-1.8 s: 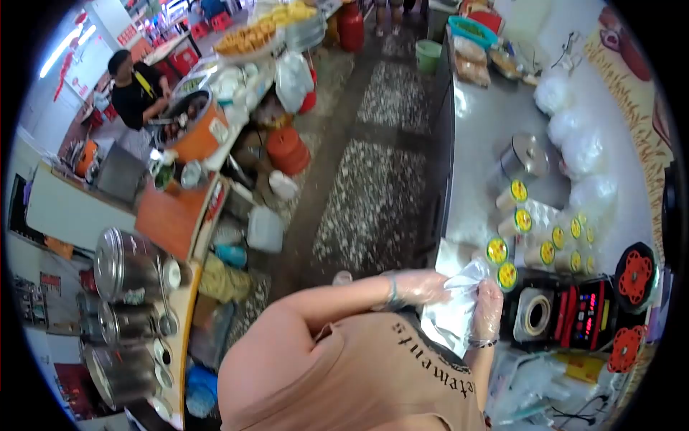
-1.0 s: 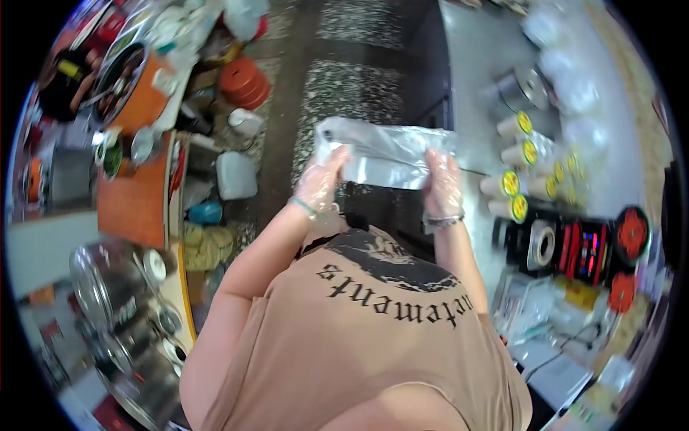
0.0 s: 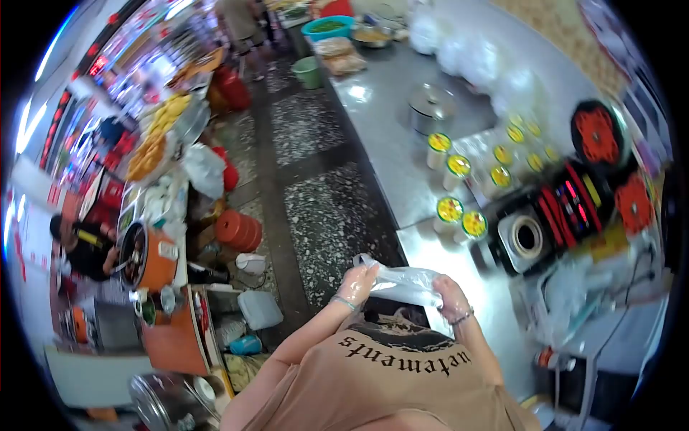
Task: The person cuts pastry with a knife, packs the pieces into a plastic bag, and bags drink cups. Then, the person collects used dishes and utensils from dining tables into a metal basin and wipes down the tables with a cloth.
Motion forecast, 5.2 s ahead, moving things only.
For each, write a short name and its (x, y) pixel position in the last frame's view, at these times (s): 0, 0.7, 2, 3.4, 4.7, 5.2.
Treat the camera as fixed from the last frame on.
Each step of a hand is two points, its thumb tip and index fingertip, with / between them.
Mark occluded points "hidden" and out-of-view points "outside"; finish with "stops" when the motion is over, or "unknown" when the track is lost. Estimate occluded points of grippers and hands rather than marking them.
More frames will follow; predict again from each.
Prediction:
clear plastic bag: (403, 283) (346, 280) (352, 265) (345, 310) (422, 287) (390, 242)
left hand: (378, 270)/(375, 277) (337, 259)/(339, 265) (327, 262)/(334, 249) (333, 283)/(338, 255) (404, 290)/(408, 290) (367, 236)/(372, 230)
right hand: (436, 279)/(428, 277) (493, 278)/(508, 266) (359, 256)/(361, 255) (355, 287)/(354, 291) (441, 280)/(439, 278) (424, 246)/(432, 225)

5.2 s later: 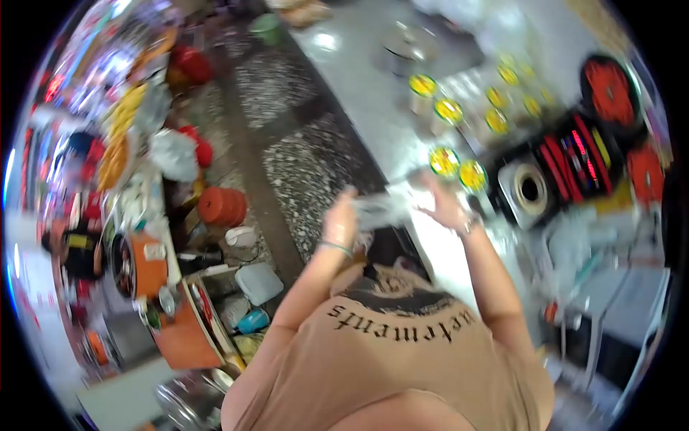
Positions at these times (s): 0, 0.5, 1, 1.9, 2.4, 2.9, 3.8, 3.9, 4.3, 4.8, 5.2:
clear plastic bag: (381, 209) (370, 191) (407, 196) (428, 200) (417, 201) (456, 219) (471, 221) (469, 220) (461, 216) (462, 206) (465, 211)
sealed drink cup with yellow lid: (442, 165) (439, 167) (484, 207) (430, 200) (419, 202) (466, 221) stops
wrapped drinking straw: hidden hidden hidden hidden hidden hidden hidden hidden (553, 206) (458, 194) hidden
left hand: (355, 206)/(359, 196) (348, 179)/(353, 171) (392, 173)/(395, 176) (438, 200)/(441, 205) (440, 231)/(449, 230) (453, 204)/(456, 209) (458, 202)/(459, 204) (454, 201)/(452, 201) (443, 193)/(439, 195) (446, 195)/(445, 196) (449, 196)/(449, 196)
right hand: (421, 209)/(427, 183) (438, 171)/(431, 142) (497, 200)/(480, 177) (442, 206)/(452, 213) (420, 224)/(444, 208) (457, 226)/(485, 212) (577, 226)/(578, 226) (589, 230)/(586, 232) (573, 238)/(573, 231) (463, 201)/(462, 198) (579, 241)/(575, 237)

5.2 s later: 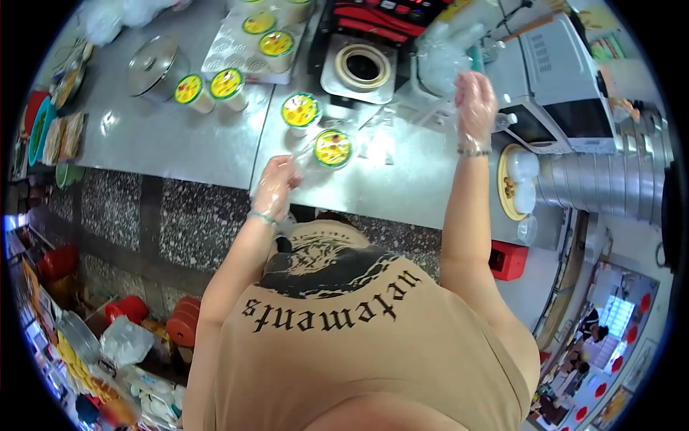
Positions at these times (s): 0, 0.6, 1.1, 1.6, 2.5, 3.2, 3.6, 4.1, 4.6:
clear plastic bag: (321, 155) (313, 161) (325, 154) (320, 156) (203, 30) (207, 32) (215, 28) (220, 17) hidden
sealed drink cup with yellow lid: (332, 149) (332, 149) (332, 149) (332, 149) (215, 36) (210, 33) (215, 27) (220, 16) hidden
left hand: (293, 162)/(294, 159) (290, 165)/(286, 158) (308, 167)/(307, 164) (295, 169)/(283, 154) (224, 34)/outside (216, 39)/(218, 30) (215, 34)/(214, 16) (215, 14)/outside (500, 340)/(489, 349)
right hand: (458, 78)/(449, 77) (311, 134)/(309, 130) (465, 68)/(466, 60) (362, 139)/(366, 118) outside/(194, 2) (189, 21)/(197, 20) (240, 25)/(246, 19) (304, 135)/(313, 126) (509, 368)/(515, 351)

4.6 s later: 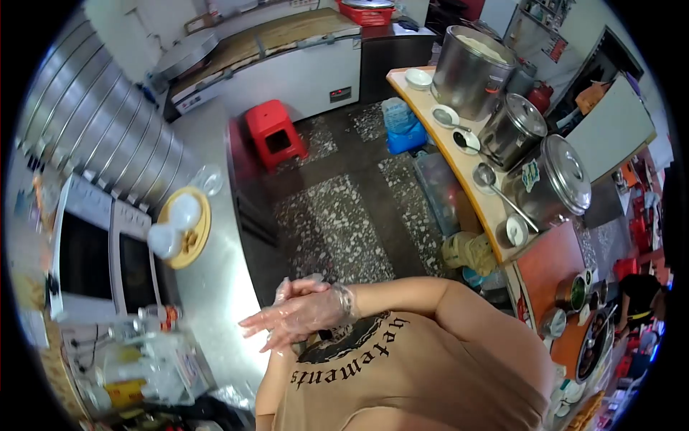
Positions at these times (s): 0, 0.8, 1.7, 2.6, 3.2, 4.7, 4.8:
left hand: (283, 291)/(308, 284) (355, 44)/(359, 46) (383, 10)/(385, 12) (441, 21)/(440, 23) (449, 8)/(449, 10) outside outside
right hand: (288, 327)/(263, 328) (353, 41)/(354, 40) (404, 19)/(407, 20) (449, 27)/(449, 30) (456, 7)/(455, 8) outside outside

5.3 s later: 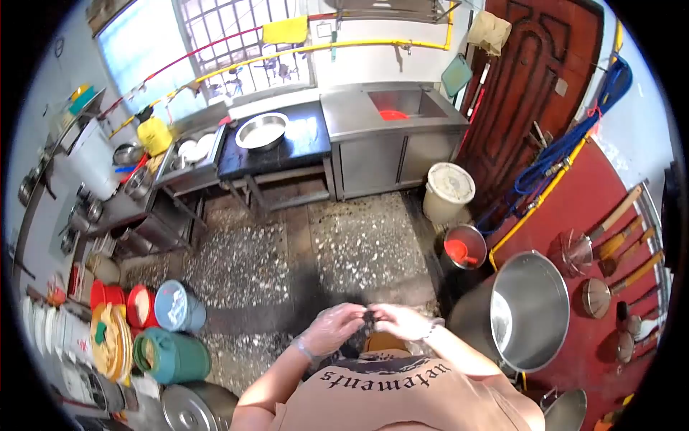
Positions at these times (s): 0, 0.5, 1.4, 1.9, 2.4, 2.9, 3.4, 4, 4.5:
large steel basin: hidden hidden hidden hidden (219, 133) (187, 184) (184, 230) (109, 301) (97, 333)
left hand: (361, 322)/(363, 313) (331, 135)/(331, 134) (332, 77)/(332, 77) unknown
right hand: (379, 326)/(374, 310) (370, 94)/(369, 82) outside unknown

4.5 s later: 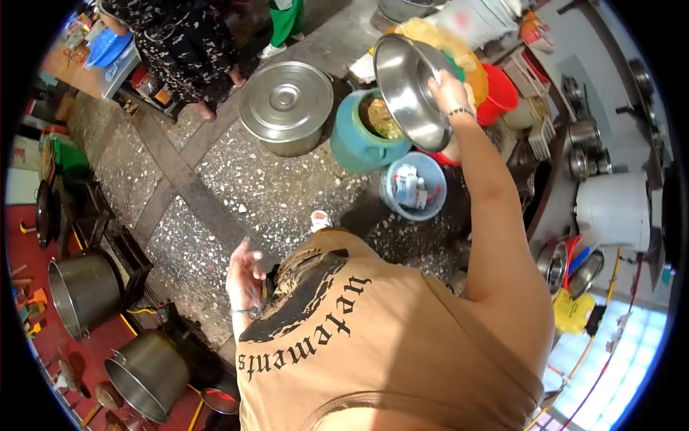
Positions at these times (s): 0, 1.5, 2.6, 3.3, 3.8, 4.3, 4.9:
large steel basin: (415, 93) (63, 160) (45, 118) (54, 93) (69, 55) (85, 32) (96, 22)
left hand: (238, 254)/(246, 244) (76, 193)/(78, 190) (49, 136)/(52, 135) (47, 109)/(49, 109) (59, 69)/(61, 69) (73, 45)/(74, 45) (83, 32)/(84, 33)
right hand: (432, 82)/(440, 82) (68, 140)/(71, 142) (48, 102)/(49, 102) (52, 82)/(53, 82) (76, 39)/(76, 40) (108, 11)/(112, 5) (115, 0)/(118, 1)

